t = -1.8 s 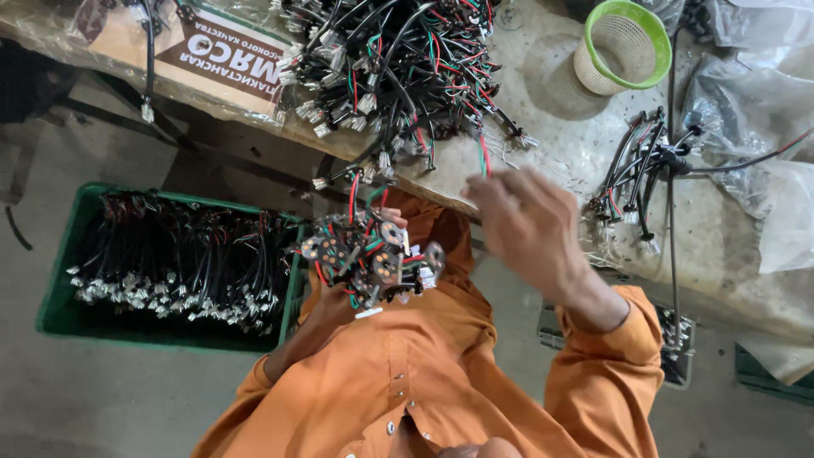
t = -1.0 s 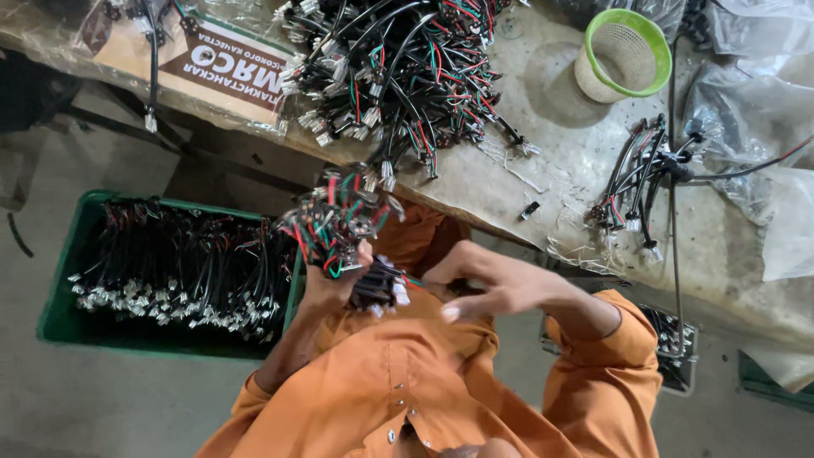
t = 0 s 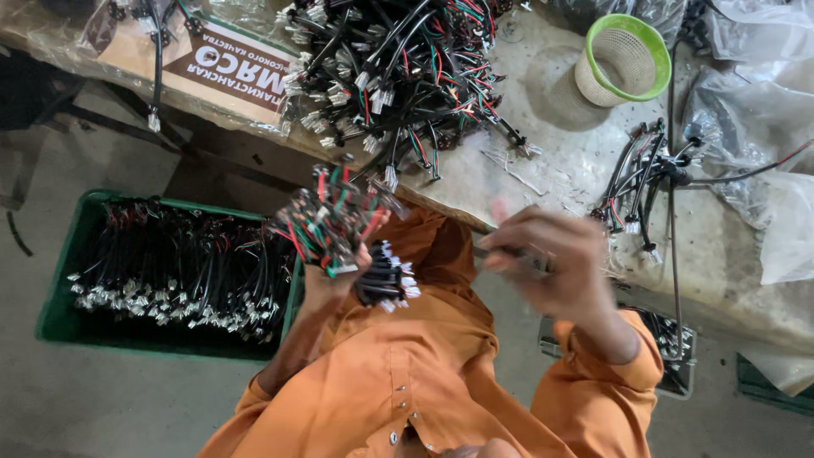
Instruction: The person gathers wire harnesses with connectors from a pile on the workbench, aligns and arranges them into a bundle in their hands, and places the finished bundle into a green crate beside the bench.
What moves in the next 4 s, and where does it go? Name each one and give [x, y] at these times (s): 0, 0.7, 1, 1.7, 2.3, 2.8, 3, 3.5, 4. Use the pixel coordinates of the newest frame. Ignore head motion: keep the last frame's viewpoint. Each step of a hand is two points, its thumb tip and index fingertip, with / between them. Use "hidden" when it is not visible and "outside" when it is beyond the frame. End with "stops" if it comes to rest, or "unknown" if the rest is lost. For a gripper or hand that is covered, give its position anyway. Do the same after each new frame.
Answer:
thick bundle of black wire harnesses: [346, 242] [337, 240] [363, 255] [348, 244] [343, 249] [351, 254] [363, 246] [367, 163] [323, 196]
black wire harness with white connector: hidden hidden hidden hidden hidden [490, 181] [409, 217] hidden hidden
left hand: [368, 254]/[363, 238] [361, 255]/[355, 249] [380, 269]/[372, 255] [370, 269]/[358, 257] [365, 239]/[359, 239] [364, 238]/[363, 236] [379, 241]/[377, 239] [391, 160]/[378, 151] [347, 186]/[337, 185]
right hand: [501, 251]/[504, 239] [630, 199]/[615, 186] [433, 272]/[431, 258] [433, 228]/[419, 230] [471, 131]/[484, 131] [542, 251]/[546, 247] [399, 308]/[408, 296] [408, 292]/[418, 264] [421, 282]/[430, 262]

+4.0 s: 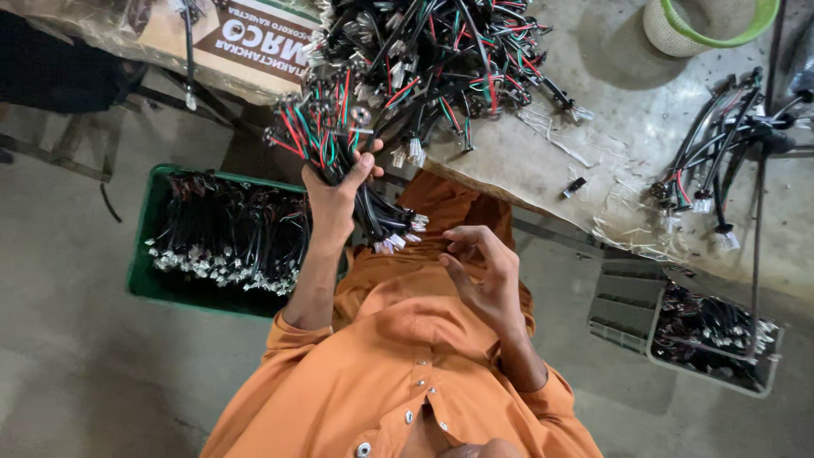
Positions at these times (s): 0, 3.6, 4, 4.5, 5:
thick bundle of black wire harnesses: [346, 168] [293, 231] [302, 218] hidden hidden
left hand: [370, 156]/[360, 156] [293, 214]/[283, 218] [323, 234]/[308, 229] [414, 156]/[392, 124] [387, 90]/[405, 65]
right hand: [444, 256]/[453, 236] [418, 247]/[420, 240] [423, 250]/[423, 242] [421, 253]/[422, 242] [423, 256]/[426, 246]

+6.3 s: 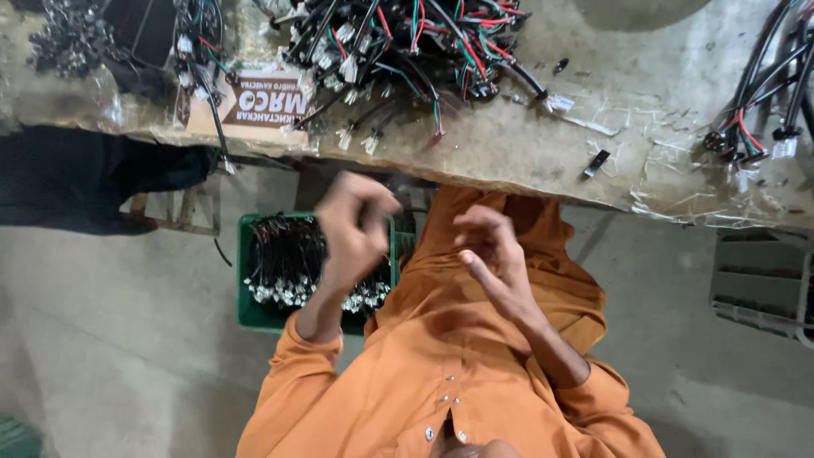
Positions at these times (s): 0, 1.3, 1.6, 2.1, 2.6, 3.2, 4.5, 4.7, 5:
bundle of black wire harnesses: hidden [342, 219] [378, 162] [353, 117] [375, 160] [410, 248] [406, 256] [369, 242] [360, 232]
black wire harness with white connector: hidden [451, 128] [467, 129] [616, 149] [412, 280] hidden hidden hidden hidden
black wire harness with white connector: hidden hidden hidden hidden [505, 76] [505, 76] [505, 76] [511, 74] [570, 86]
left hand: [381, 196]/[379, 197] [336, 232]/[358, 242] [369, 177]/[376, 163] [340, 134]/[349, 143] [369, 167]/[376, 160] [408, 248]/[411, 253] [390, 278]/[410, 280] [358, 261]/[384, 263] [354, 238]/[375, 245]
right hand: [466, 253]/[476, 218] [486, 164]/[499, 169] [511, 165]/[521, 169] [679, 204]/[709, 222] [460, 283]/[460, 271] [427, 217]/[431, 193] [476, 209]/[470, 184] [531, 114]/[529, 90] [669, 85]/[683, 64]

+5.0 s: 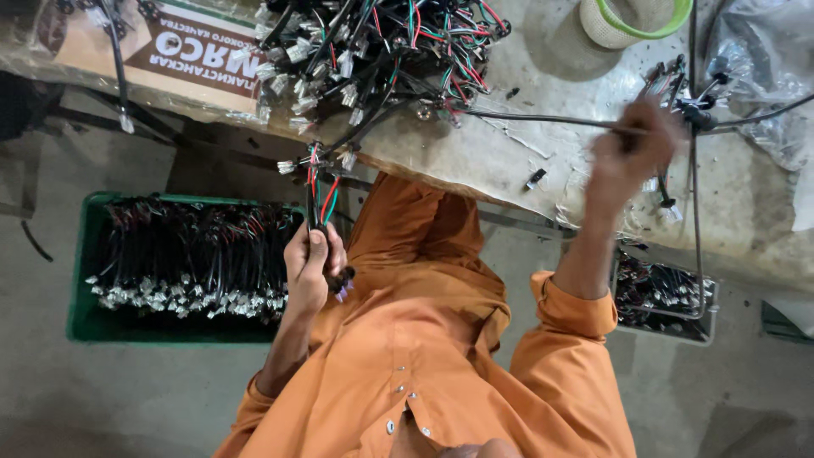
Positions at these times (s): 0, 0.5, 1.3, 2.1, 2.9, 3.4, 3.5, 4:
bundle of black wire harnesses: [322, 223] [388, 220] [368, 219] [332, 227] [323, 217] [342, 208] [355, 213] [401, 237]
black wire harness with white connector: [541, 118] [399, 240] hidden hidden hidden hidden hidden hidden
left hand: [317, 229]/[335, 238] [374, 202]/[388, 217] [363, 222]/[375, 233] [331, 236]/[346, 251] [318, 229]/[335, 244] [337, 234]/[354, 237] [353, 249]/[368, 245] [391, 253]/[390, 230]
right hand: [606, 133]/[620, 121] [415, 325]/[408, 302] [446, 240]/[448, 221] [416, 103]/[409, 60] [486, 6]/outside [686, 111]/[662, 129] [591, 224]/[563, 228] [463, 250]/[482, 265]

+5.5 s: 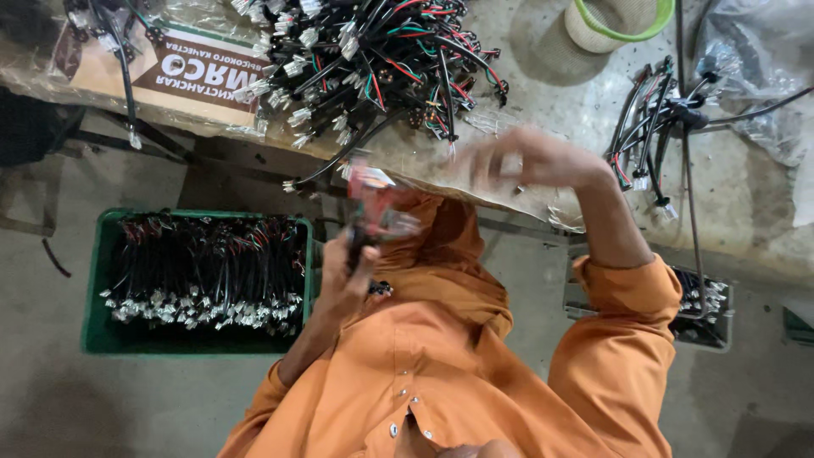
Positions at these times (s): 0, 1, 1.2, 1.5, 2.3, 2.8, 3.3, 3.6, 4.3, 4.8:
bundle of black wire harnesses: [369, 226] [399, 248] [393, 247] [380, 235] [311, 229] [365, 238] [310, 227] [323, 224] [284, 226] [300, 233]
black wire harness with white connector: hidden [428, 296] [429, 259] [423, 251] hidden hidden hidden hidden hidden hidden
left hand: [379, 250]/[380, 245] [404, 274]/[409, 272] [398, 264]/[405, 260] [398, 256]/[381, 252] [333, 230]/[336, 237] [384, 262]/[374, 241] [331, 231]/[330, 234] [346, 239]/[341, 229] [306, 227]/[295, 221] [318, 237]/[310, 227]
right hand: [473, 171]/[460, 159] [453, 274]/[461, 265] [446, 257]/[463, 249] [457, 256]/[471, 241] [560, 126]/[567, 116] [421, 245]/[424, 226] [419, 60]/[428, 51] [429, 205]/[436, 197] unknown

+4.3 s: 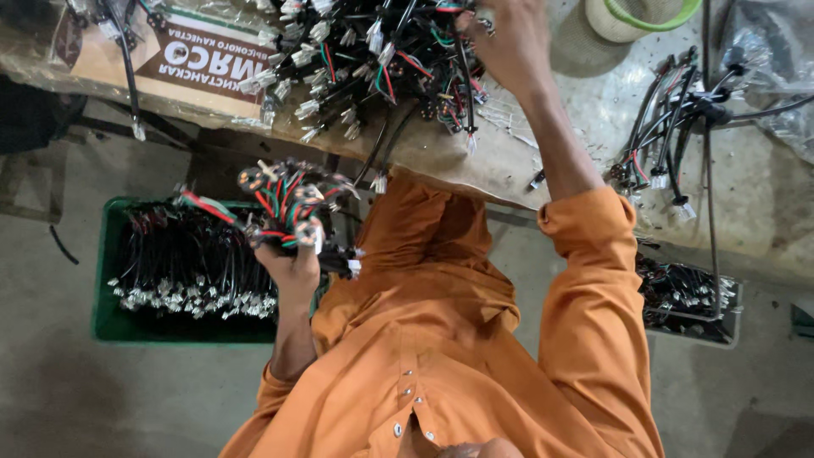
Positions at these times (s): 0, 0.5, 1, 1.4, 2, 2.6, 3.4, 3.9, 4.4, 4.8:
bundle of black wire harnesses: [293, 223] [309, 231] [369, 239] [346, 229] [335, 240] [318, 231] [303, 233] [364, 200] [370, 170] [373, 155]
black wire harness with white connector: hidden hidden hidden [412, 181] [386, 195] [373, 212] [324, 178] hidden hidden hidden
black wire harness with white connector: hidden hidden hidden hidden hidden hidden hidden [419, 195] [412, 138] [418, 138]
left hand: [315, 224]/[304, 217] [327, 235]/[320, 224] [387, 253]/[384, 238] [361, 224]/[363, 211] [349, 224]/[365, 229] [331, 218]/[330, 216] [301, 223]/[304, 221] [368, 187]/[386, 200] [394, 153]/[400, 146] [398, 161]/[392, 149]

